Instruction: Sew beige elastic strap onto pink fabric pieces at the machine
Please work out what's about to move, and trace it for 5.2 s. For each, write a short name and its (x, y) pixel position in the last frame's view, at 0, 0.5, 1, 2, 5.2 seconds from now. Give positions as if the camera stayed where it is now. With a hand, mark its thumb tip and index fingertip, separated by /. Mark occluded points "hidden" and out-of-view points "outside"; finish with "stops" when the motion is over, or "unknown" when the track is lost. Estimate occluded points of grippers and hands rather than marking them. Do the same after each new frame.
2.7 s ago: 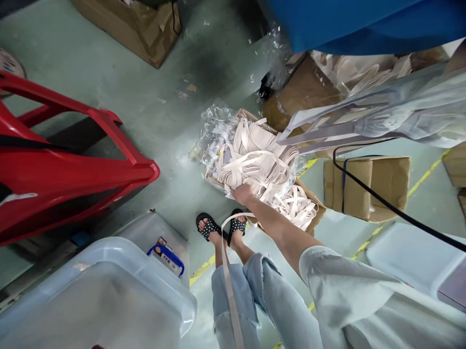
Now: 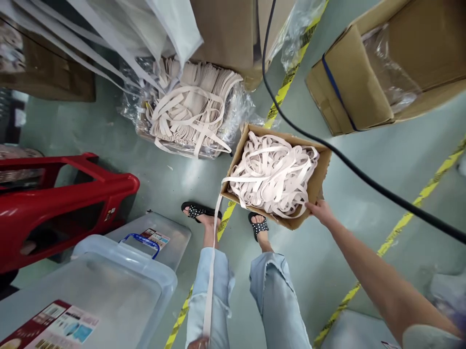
cardboard box of beige elastic straps: hidden hidden (195, 242) (93, 136) hidden
beige elastic strap: (211, 271) (211, 284) (129, 309) (56, 200) (65, 95)
left hand: (222, 249)/(219, 247) (234, 292)/(226, 270) (113, 326)/(144, 307) outside/(38, 206) (130, 145)/(147, 146)

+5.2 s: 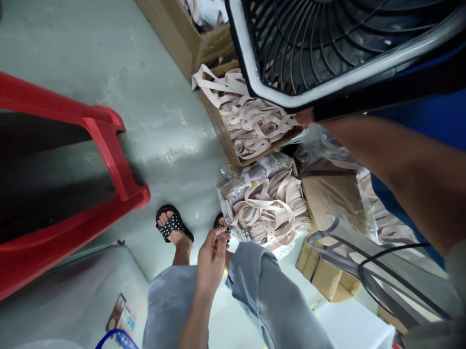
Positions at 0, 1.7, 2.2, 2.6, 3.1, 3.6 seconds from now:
beige elastic strap: (207, 83) hidden hidden hidden (218, 124) (220, 148)

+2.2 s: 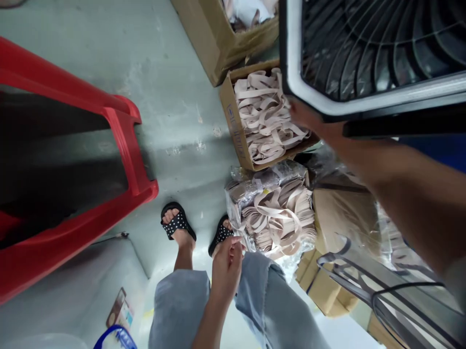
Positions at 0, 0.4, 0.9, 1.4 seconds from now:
beige elastic strap: hidden hidden (238, 125) (237, 150)

